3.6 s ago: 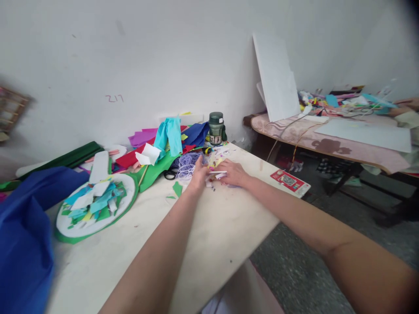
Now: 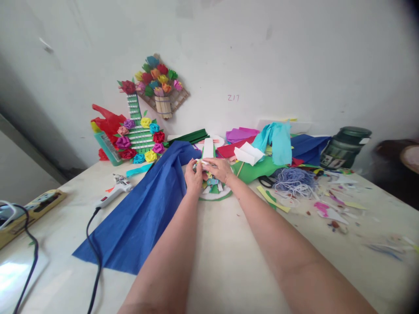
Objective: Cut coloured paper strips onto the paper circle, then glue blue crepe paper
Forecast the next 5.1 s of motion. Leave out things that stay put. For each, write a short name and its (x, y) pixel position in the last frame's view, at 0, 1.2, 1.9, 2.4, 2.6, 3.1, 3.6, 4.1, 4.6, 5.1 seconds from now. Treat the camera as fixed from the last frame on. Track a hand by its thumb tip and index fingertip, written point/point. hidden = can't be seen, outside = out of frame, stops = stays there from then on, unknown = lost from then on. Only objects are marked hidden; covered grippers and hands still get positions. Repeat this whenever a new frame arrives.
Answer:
bunch of large coloured paper scraps: (206, 170) (209, 177) (209, 174) (210, 175) (210, 175) (210, 175) (210, 175) (213, 178) (215, 181) (216, 179)
left hand: (200, 163)/(198, 161) (204, 164)/(204, 160) (203, 166)/(205, 168) (204, 165)/(204, 161) (203, 166)/(205, 161) (201, 165)/(203, 159) (203, 165)/(205, 160) (221, 174)/(217, 160) (219, 190)/(220, 163) (222, 187)/(217, 159)
right hand: (204, 166)/(202, 161) (212, 162)/(208, 162) (203, 181)/(202, 162) (204, 184)/(204, 167) (205, 183)/(204, 168) (205, 180)/(206, 168) (206, 178)/(207, 169) (209, 175)/(208, 166) (209, 176)/(205, 168) (213, 169)/(206, 165)

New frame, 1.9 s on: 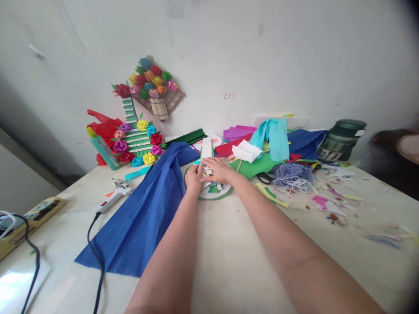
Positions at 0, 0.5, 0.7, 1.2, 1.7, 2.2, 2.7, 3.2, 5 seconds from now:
bunch of large coloured paper scraps: (208, 174) (209, 175) (209, 175) (209, 175) (209, 175) (212, 177) (214, 180) (215, 179) (215, 175)
left hand: (202, 166)/(204, 168) (202, 165)/(202, 160) (201, 166)/(204, 161) (200, 165)/(201, 159) (201, 165)/(204, 159) (219, 173)/(215, 160) (219, 189)/(218, 162) (221, 186)/(215, 158) (219, 181)/(218, 166)
right hand: (202, 181)/(201, 163) (204, 184)/(202, 167) (204, 183)/(203, 168) (204, 179)/(204, 168) (205, 178)/(206, 169) (208, 175)/(207, 166) (208, 176)/(204, 168) (211, 169)/(205, 165) (227, 147)/(218, 148)

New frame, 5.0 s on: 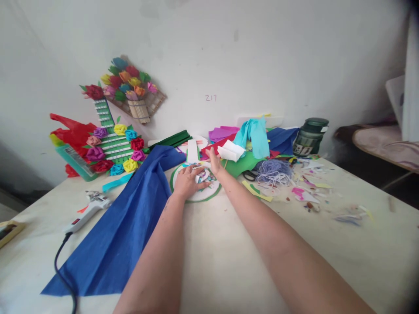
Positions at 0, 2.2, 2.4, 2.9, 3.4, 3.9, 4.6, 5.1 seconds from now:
bunch of large coloured paper scraps: (202, 177) (206, 177) (213, 179) (213, 181) (214, 186) stops
left hand: (206, 183)/(204, 168) (212, 183)/(206, 168) (219, 185)/(210, 169) (222, 186)/(213, 172) (222, 186)/(212, 173) (221, 186)/(212, 174) (212, 180)/(209, 171) (209, 180)/(208, 172)

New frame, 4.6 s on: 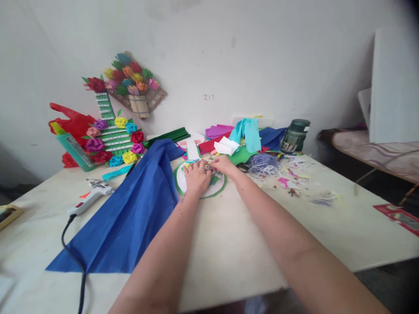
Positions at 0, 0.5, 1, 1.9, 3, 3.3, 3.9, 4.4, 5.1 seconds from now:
yellow and green paper strips: (248, 182) (248, 182) (248, 182) hidden (250, 181) (231, 159) (205, 163) (207, 164) hidden
left hand: (209, 170)/(207, 162) (207, 169)/(206, 163) (208, 169)/(205, 162) (213, 170)/(205, 164) (212, 170)/(206, 162) (211, 167)/(207, 162) (205, 165)/(201, 157) (206, 166)/(202, 161) (220, 165)/(221, 160)
right hand: (211, 166)/(213, 169) (215, 160)/(215, 161) (207, 159)/(205, 163) unknown

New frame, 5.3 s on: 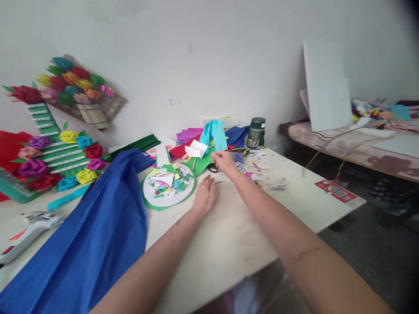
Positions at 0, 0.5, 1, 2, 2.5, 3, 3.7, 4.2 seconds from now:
left hand: (214, 182)/(215, 179) (257, 183)/(250, 171) (267, 184)/(248, 167) (249, 156)/(239, 158) (247, 154)/(243, 163) (245, 154)/(240, 160) (242, 154)/(234, 154) (241, 155)/(235, 155)
right hand: (213, 154)/(210, 158) (274, 152)/(272, 156) unknown

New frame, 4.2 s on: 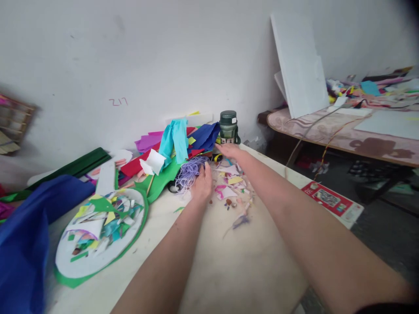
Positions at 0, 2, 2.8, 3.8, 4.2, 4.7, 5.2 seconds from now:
bunch of small paper and yarn scraps: (232, 187) hidden (243, 186) (236, 174) (245, 162) (209, 177) (79, 201)
left hand: (207, 167)/(203, 164) (209, 173)/(206, 162) (252, 204)/(236, 188) (235, 171)/(238, 168) (250, 162)/(248, 152) unknown

